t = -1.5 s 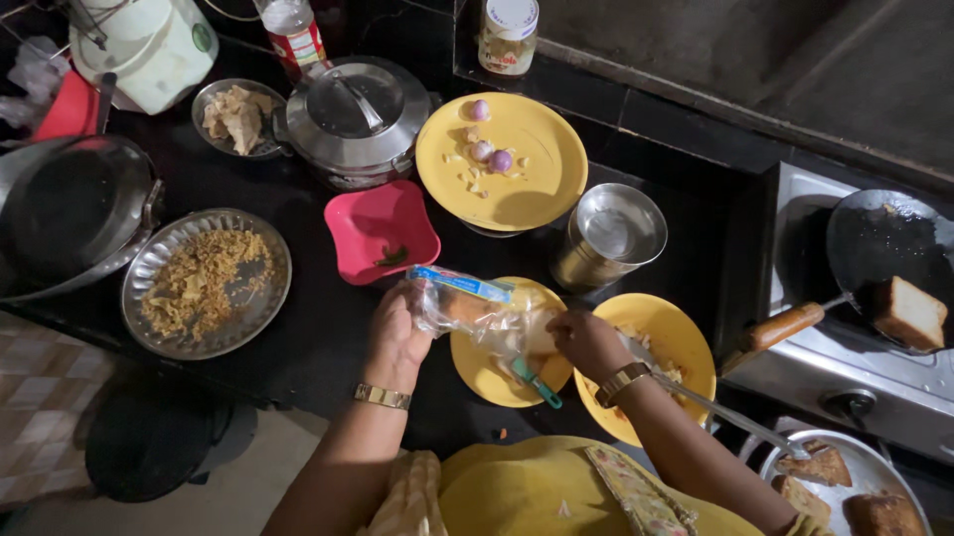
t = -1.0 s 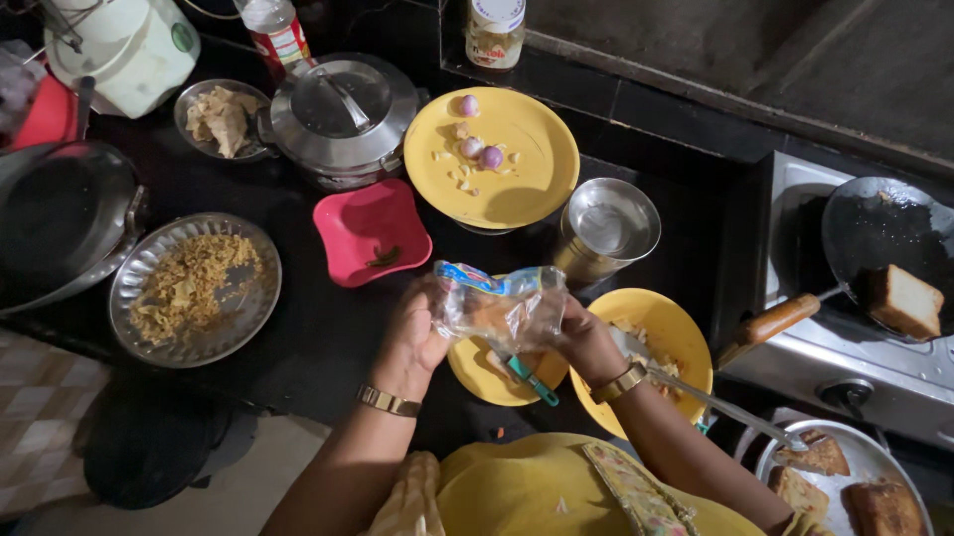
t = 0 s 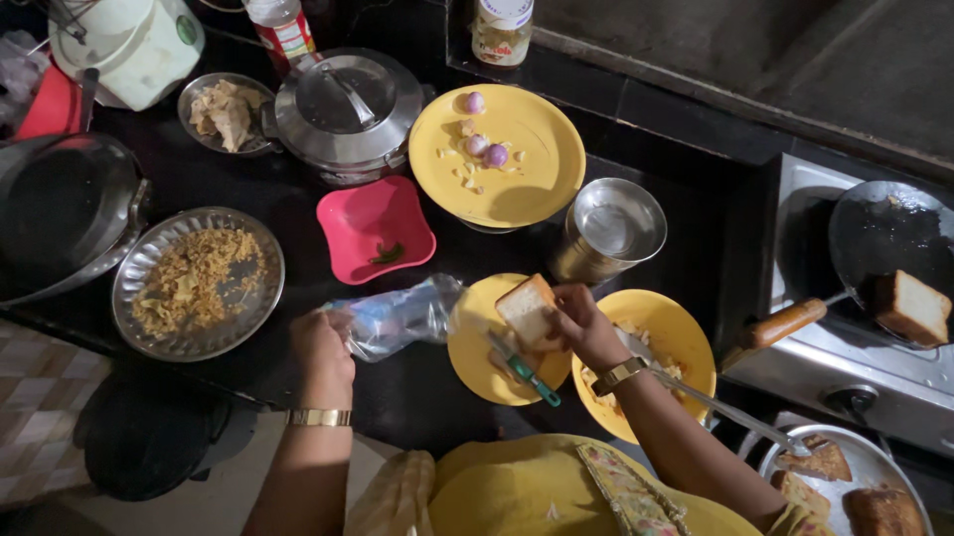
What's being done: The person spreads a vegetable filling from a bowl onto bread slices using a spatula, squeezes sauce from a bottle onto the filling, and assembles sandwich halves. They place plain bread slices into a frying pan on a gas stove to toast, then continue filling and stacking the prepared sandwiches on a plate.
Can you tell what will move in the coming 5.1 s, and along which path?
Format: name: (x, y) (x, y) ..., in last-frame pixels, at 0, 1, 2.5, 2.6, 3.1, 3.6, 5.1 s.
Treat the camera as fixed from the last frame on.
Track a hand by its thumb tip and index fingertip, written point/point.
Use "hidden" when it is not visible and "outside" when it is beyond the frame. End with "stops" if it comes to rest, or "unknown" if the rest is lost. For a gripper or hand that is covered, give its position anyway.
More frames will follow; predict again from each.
bread slice that takes vegetable filling: (529, 311) (517, 314) (591, 385) (595, 387) (630, 394) (622, 403) (780, 418)
plain white bread slice: (540, 302) (512, 300) (503, 308) stops
steel spatula: (692, 393) (692, 393) (707, 400) (706, 396) (730, 413) (846, 434) (846, 434)
square toasted sandwich: (915, 310) (915, 310) (915, 310) (915, 310) (915, 310) (915, 310) (884, 294)
left hand: (325, 308)/(334, 311) (503, 317)/(494, 301) (592, 381)/(589, 370) (592, 378)/(587, 367) (627, 383)/(622, 374) (621, 394)/(617, 385) (773, 398)/(771, 394)
right hand: (548, 311)/(553, 294) (534, 345)/(540, 305) (686, 409)/(692, 390) (683, 406)/(688, 386) (711, 410)/(705, 388) (785, 414)/(785, 394) (945, 284)/(936, 271)

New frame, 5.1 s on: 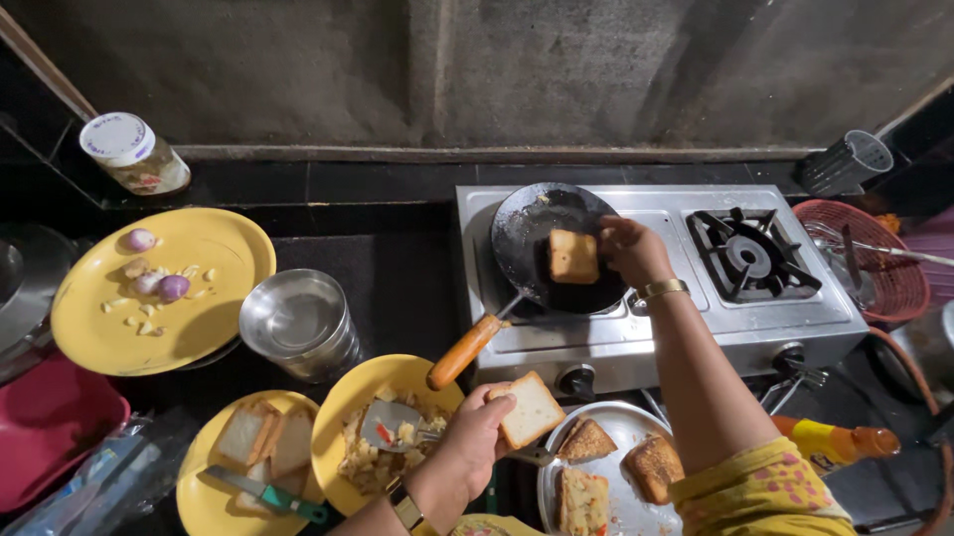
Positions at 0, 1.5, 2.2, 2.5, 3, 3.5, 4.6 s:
bread slice that takes vegetable filling: (525, 409) (435, 422) (363, 421) (353, 426) (352, 432) (352, 440) (351, 440)
steel spatula: (429, 436) (429, 436) (431, 449) (408, 447) (401, 467) (389, 466) (378, 443)
left hand: (509, 396)/(516, 389) (417, 420)/(418, 405) (342, 419)/(341, 406) (330, 424)/(337, 414) (332, 428)/(340, 419) (332, 436)/(342, 427) (327, 435)/(338, 427)
right hand: (604, 231)/(599, 223) (568, 427)/(564, 408) (467, 448)/(460, 431) (462, 421)/(457, 410) (501, 427)/(502, 433) (476, 439)/(476, 437) (450, 442)/(441, 427)

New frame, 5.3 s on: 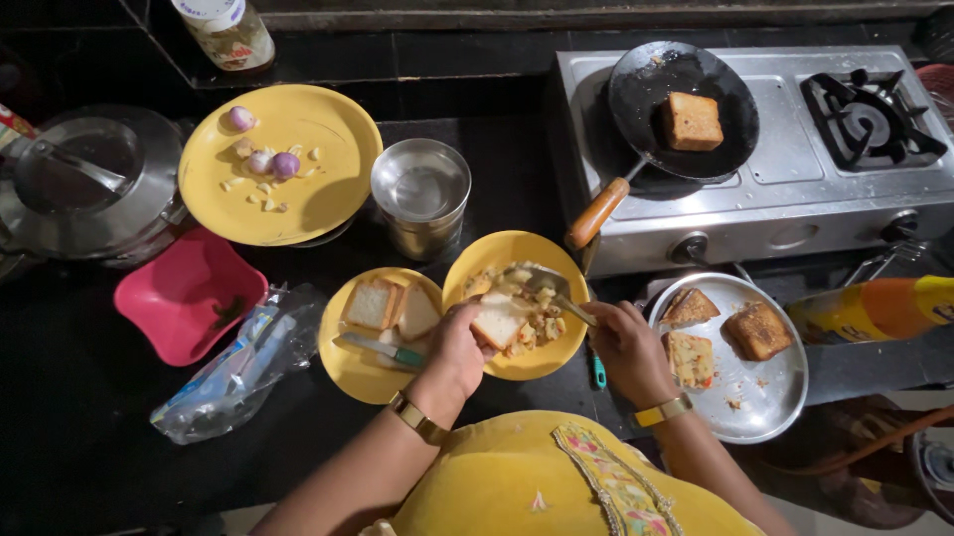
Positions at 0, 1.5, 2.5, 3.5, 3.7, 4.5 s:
bread slice that takes vegetable filling: (496, 320) (512, 319) (489, 295) (507, 310) (504, 319) (489, 303)
steel spatula: (572, 308) (555, 309) (576, 305) (596, 303) (592, 307) (603, 298)
left hand: (475, 305)/(487, 295) (495, 308)/(504, 292) (484, 304)/(473, 272) (511, 338)/(499, 283) (505, 347)/(509, 294) (487, 312)/(483, 285)
right hand: (593, 332)/(586, 310) (572, 333)/(574, 319) (601, 338)/(605, 326) (625, 332)/(617, 313) (629, 328)/(617, 305) (634, 322)/(624, 302)

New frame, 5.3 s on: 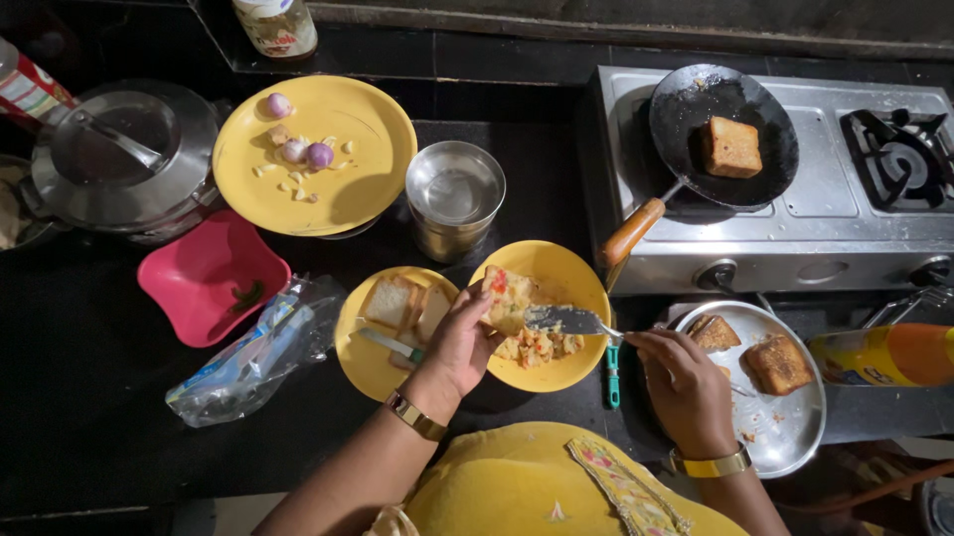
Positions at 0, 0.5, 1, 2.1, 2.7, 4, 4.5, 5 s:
bread slice that takes vegetable filling: (510, 299) (513, 301) (510, 299) (503, 298) (469, 303) (489, 304) (506, 288) (514, 297)
steel spatula: (602, 328) (610, 319) (610, 327) (571, 336) (595, 314) (584, 327) (591, 347) (589, 348)
left hand: (485, 295)/(495, 281) (491, 302)/(499, 280) (486, 307)/(498, 281) (480, 300)/(495, 282) (448, 297)/(455, 286) (464, 295)/(475, 285) (481, 287)/(499, 276) (485, 288)/(510, 279)
right hand: (640, 352)/(633, 337) (645, 351)/(639, 334) (639, 358)/(634, 338) (616, 354)/(609, 340) (626, 329)/(618, 310) (617, 359)/(609, 331) (624, 368)/(618, 350) (610, 353)/(604, 340)

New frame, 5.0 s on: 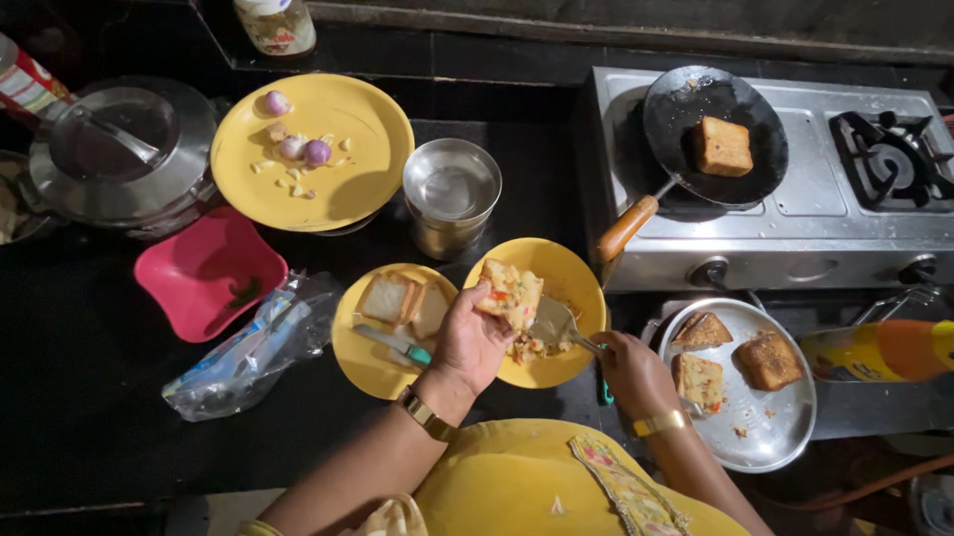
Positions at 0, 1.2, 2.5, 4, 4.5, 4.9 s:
bread slice that takes vegetable filling: (508, 295) (551, 308) (563, 311) (566, 318) (561, 315) (558, 311)
steel spatula: (580, 341) (729, 397) stops
left hand: (479, 285)/(504, 277) (531, 315)/(546, 296) (536, 309)/(547, 279) (560, 317)/(550, 283) (530, 299)/(544, 282) (525, 303)/(545, 284)
right hand: (603, 351)/(597, 338) (598, 347)/(577, 324) (630, 317)/(600, 293) (628, 306)/(602, 291) (627, 323)/(601, 316) (609, 342)/(582, 339)

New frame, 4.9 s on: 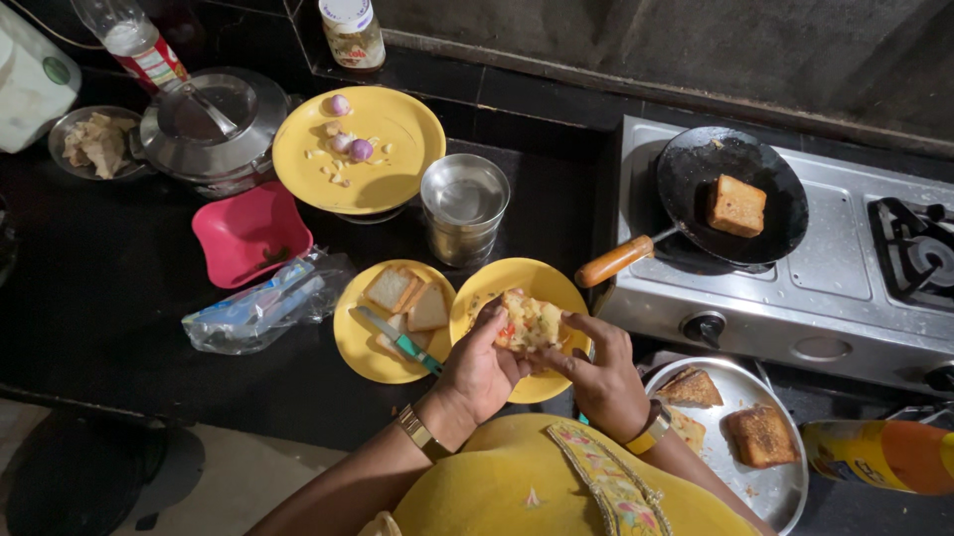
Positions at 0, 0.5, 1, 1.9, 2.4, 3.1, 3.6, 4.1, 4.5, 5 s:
bread slice that takes vegetable filling: (528, 323) (522, 334) (545, 344) (862, 421) (858, 416) (815, 405) (744, 399) (729, 409) (730, 413) (728, 419)
orange sauce bottle with yellow label: (882, 454) (882, 454) (882, 454) (882, 454) (889, 454) outside outside outside outside outside
small orange bottle cap: hidden hidden outside outside outside (947, 464) (889, 437) stops
left hand: (497, 308)/(522, 296) (489, 307)/(506, 300) (519, 310)/(538, 310) (857, 376)/(872, 395) (847, 367)/(866, 390) (789, 361)/(809, 371) (714, 354)/(745, 371) (708, 369)/(729, 382) (705, 367)/(727, 382) (708, 373)/(733, 394)
right hand: (570, 363)/(541, 351) (568, 383)/(546, 367) (615, 386)/(596, 366) outside outside (929, 478)/(952, 464) (785, 462)/(800, 444) (781, 463)/(789, 449) (782, 462)/(791, 452) (778, 465)/(795, 459)

